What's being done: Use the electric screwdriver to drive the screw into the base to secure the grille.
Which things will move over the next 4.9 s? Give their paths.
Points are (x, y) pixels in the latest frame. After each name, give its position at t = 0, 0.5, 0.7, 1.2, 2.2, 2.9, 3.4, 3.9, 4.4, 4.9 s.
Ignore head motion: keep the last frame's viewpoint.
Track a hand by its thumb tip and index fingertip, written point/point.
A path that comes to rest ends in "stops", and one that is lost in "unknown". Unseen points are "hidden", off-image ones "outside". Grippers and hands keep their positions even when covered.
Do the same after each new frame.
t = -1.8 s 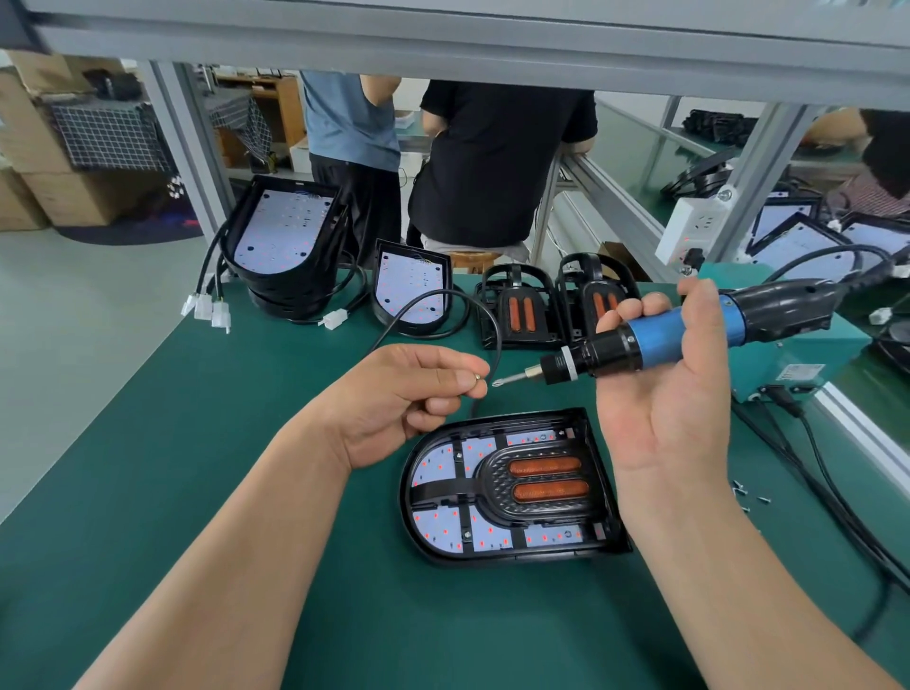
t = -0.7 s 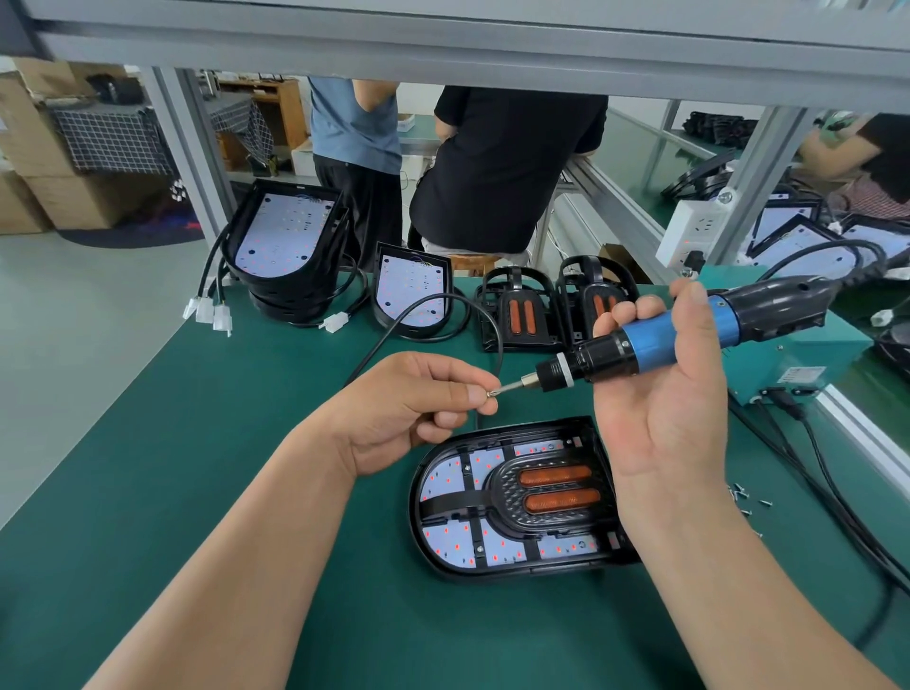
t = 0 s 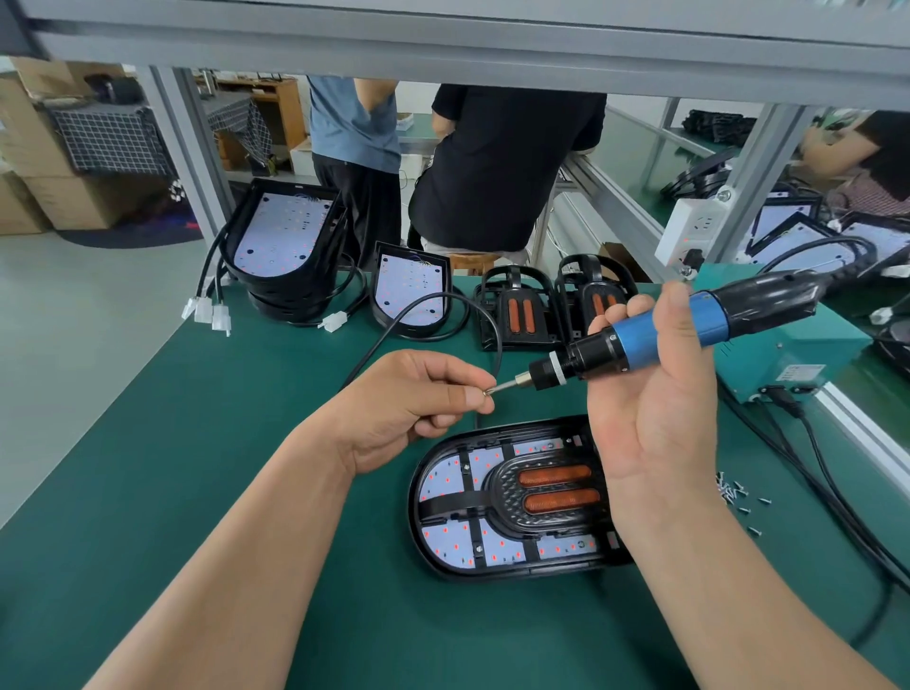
blue and black electric screwdriver: (647, 339) (650, 346) (660, 345) (688, 341) (732, 359) (715, 360) (721, 362) (711, 365) (798, 336) (888, 364)
black LED device with fitted grille: (518, 495) (518, 495) (518, 495) (520, 491) (493, 461) stops
small silver screw: (485, 393) (487, 389) (489, 385) (520, 398) (573, 493) (573, 505) (578, 508) hidden hidden hidden
left hand: (479, 404)/(490, 390) (478, 392)/(492, 380) (474, 380)/(482, 395) (478, 444)/(480, 437) (460, 410)/(464, 406) stops
right hand: (661, 290)/(659, 295) (675, 299)/(651, 308) (687, 299)/(666, 308) (693, 291)/(684, 301) (704, 320)/(699, 300) (665, 350)/(659, 312) (644, 369)/(664, 342) (636, 368)/(642, 324) (830, 284)/(760, 293) (877, 297)/(851, 308)

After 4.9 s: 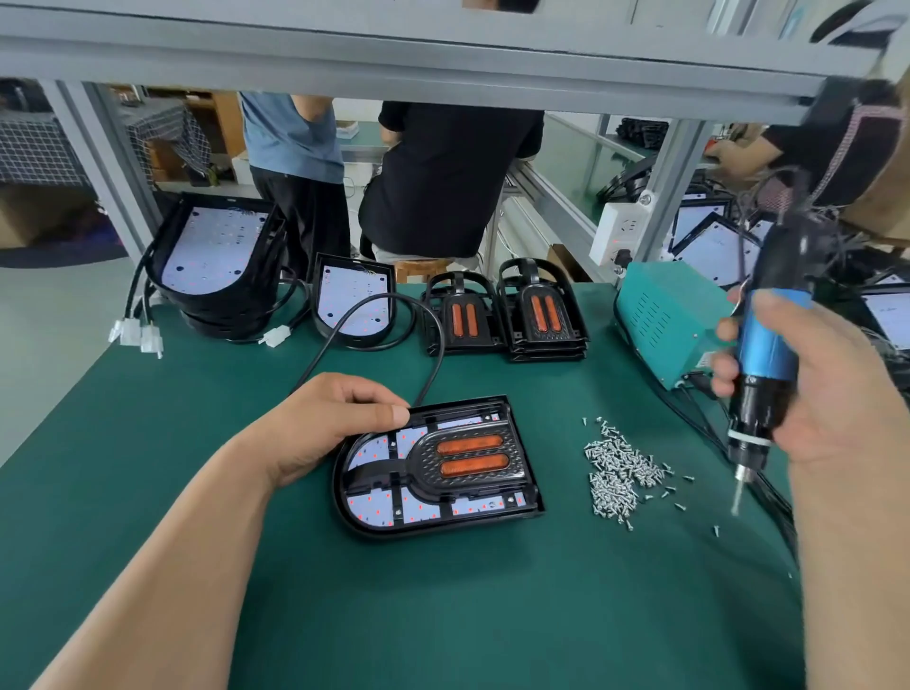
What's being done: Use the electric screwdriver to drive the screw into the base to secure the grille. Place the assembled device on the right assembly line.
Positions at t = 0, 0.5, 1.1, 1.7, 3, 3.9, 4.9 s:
blue and black electric screwdriver: (769, 347) (715, 401) (695, 410) (705, 424) stops
black LED device with fitted grille: (437, 465) (436, 464) (436, 467) (439, 469) (447, 426) (495, 373) (553, 372)
left hand: (403, 418)/(407, 420) (405, 419)/(406, 420) (407, 408)/(407, 417) (305, 350)/(310, 357) (428, 386)/(405, 418) (451, 342)/(430, 402) (443, 341)/(470, 381)
right hand: (757, 289)/(740, 300) (682, 413)/(705, 417) (662, 424)/(692, 403) (523, 436)/(520, 383) (559, 381)/(545, 358) (541, 379)/(495, 354) (582, 357)/(545, 343)

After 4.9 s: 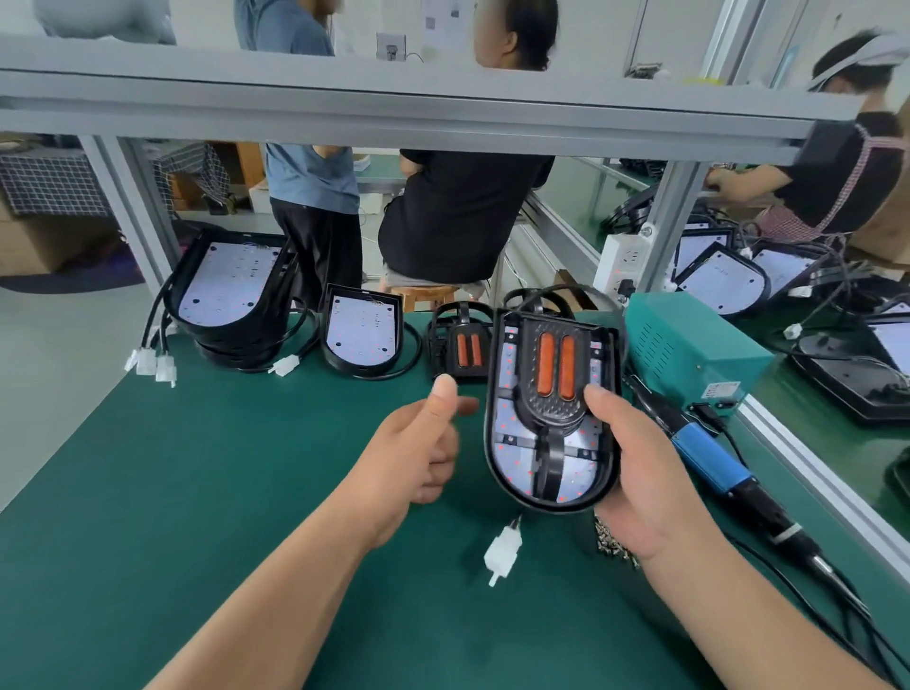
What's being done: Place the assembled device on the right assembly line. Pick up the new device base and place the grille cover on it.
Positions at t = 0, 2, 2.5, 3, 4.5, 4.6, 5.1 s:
black LED device with fitted grille: (553, 408) hidden outside outside hidden hidden hidden
black base with white LED board: (363, 330) (363, 330) (363, 330) (363, 330) (359, 326) (359, 327) (368, 404)
left hand: (446, 376)/(474, 413) (424, 418)/(440, 423) (424, 418)/(440, 425) (425, 421)/(441, 426) (333, 395)/(339, 380) (325, 396)/(330, 378) (290, 397)/(306, 385)

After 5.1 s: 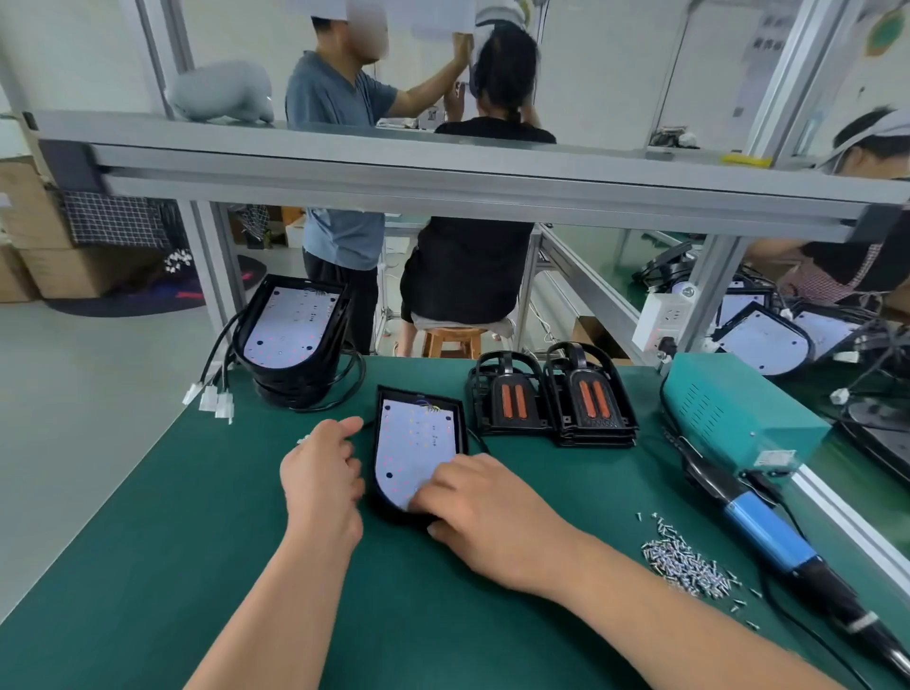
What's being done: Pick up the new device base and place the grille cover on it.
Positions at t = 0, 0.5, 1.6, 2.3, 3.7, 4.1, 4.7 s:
blue and black electric screwdriver: (769, 531) (769, 531) (769, 531) (769, 531) (754, 517) (763, 495) (717, 469)
black base with white LED board: (418, 452) (447, 526) (506, 555) (509, 570) (525, 566) stops
black grille cover with orange strips: (590, 393) (590, 393) (593, 382) (544, 514) (539, 561) stops
left hand: (345, 442)/(359, 430) (434, 449)/(428, 469) (479, 485)/(485, 487) (452, 479)/(438, 511) (420, 455)/(432, 461) (417, 461)/(435, 458) (432, 447)/(441, 459)
right hand: (429, 525)/(416, 503) (454, 533)/(451, 522) (592, 404)/(611, 379) (586, 551)/(547, 482) (722, 538)/(744, 485) (740, 512)/(774, 510) (690, 451)/(679, 448)

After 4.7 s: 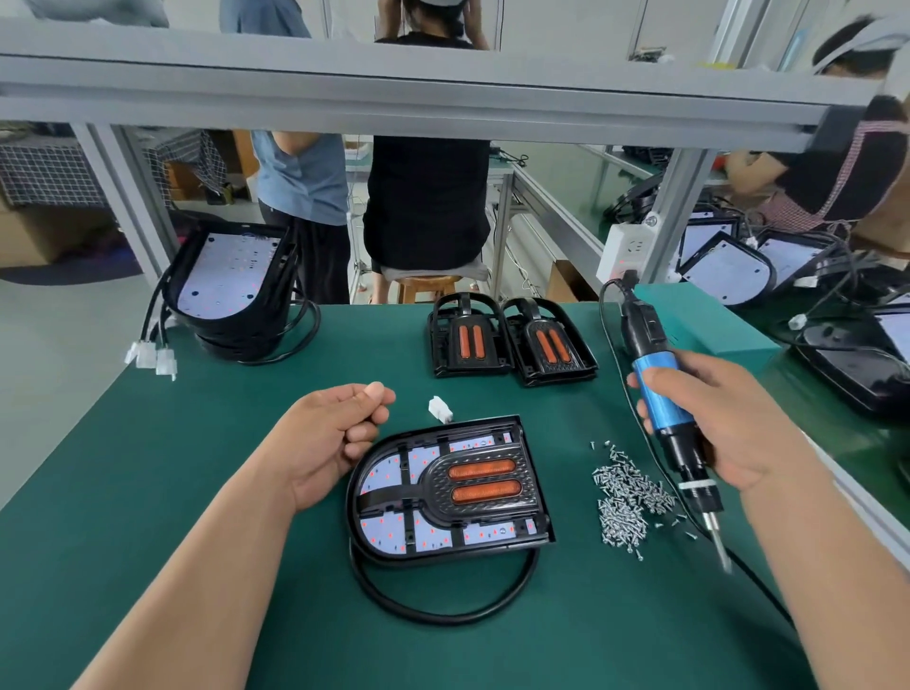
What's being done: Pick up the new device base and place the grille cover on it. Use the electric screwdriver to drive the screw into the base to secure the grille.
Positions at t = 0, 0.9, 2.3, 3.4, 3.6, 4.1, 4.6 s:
blue and black electric screwdriver: (664, 393) (668, 271) (548, 330) (541, 343) (550, 335) (515, 337) (491, 337)
small silver screw: hidden hidden (427, 413) (425, 420) (432, 421) (432, 459) (424, 471)
left hand: (381, 389)/(393, 401) (371, 400)/(386, 395) (416, 420)/(428, 410) (413, 417)/(426, 416) (407, 431)/(417, 441) (409, 457)/(417, 452) (411, 455)/(419, 452)
right hand: (641, 379)/(630, 376) (665, 240)/(659, 255) (533, 294)/(543, 301) (539, 299)/(536, 314) (539, 295)/(544, 302) (495, 302)/(496, 300) (456, 317)/(452, 299)

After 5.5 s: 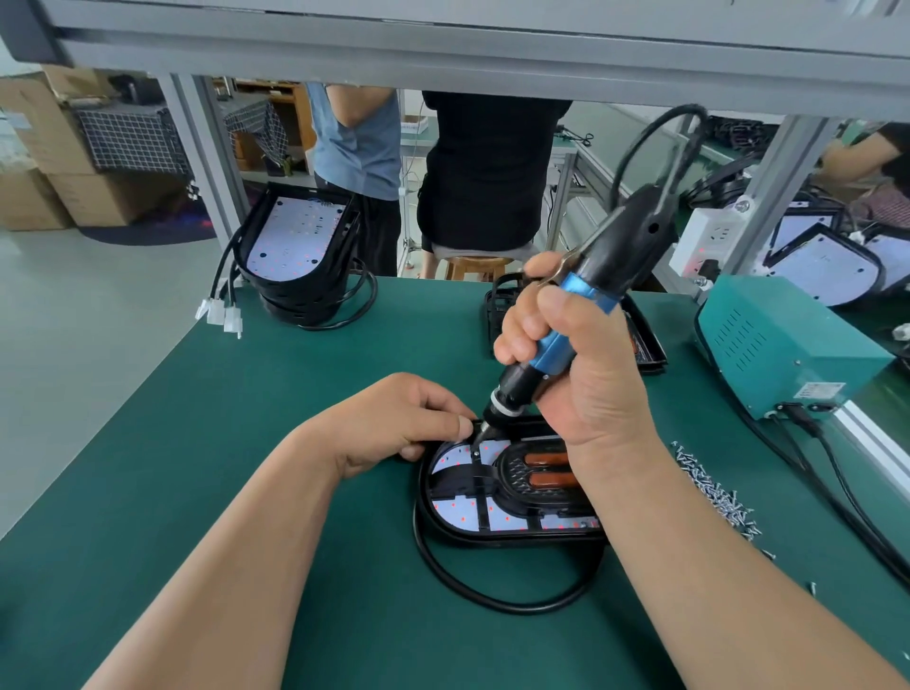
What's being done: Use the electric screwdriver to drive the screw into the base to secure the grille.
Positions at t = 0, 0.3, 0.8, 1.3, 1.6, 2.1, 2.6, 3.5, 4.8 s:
blue and black electric screwdriver: (574, 316) (612, 319) (622, 316) (620, 318) (613, 317) (608, 316) (604, 317) (600, 311) (546, 344)
black base with white LED board: (512, 482) (516, 484) (516, 484) (516, 484) (516, 484) (516, 484) (516, 484) (499, 452) (498, 460)
small silver screw: hidden hidden hidden (473, 394) (470, 395) (469, 396) (471, 388) (477, 455) (470, 498)
left hand: (469, 433)/(475, 436) (434, 408)/(464, 405) (451, 372)/(450, 389) (458, 404)/(479, 397) (461, 404)/(478, 395) (458, 403)/(473, 393) (458, 395)/(475, 383) (449, 418)/(453, 411) (449, 415)/(454, 414)
right hand: (530, 298)/(525, 275) (594, 276)/(592, 269) (609, 269)/(613, 271) (614, 270)/(616, 284) (605, 271)/(610, 285) (604, 268)/(606, 280) (603, 274)/(601, 288) (572, 276)/(569, 265) (478, 363)/(499, 337)

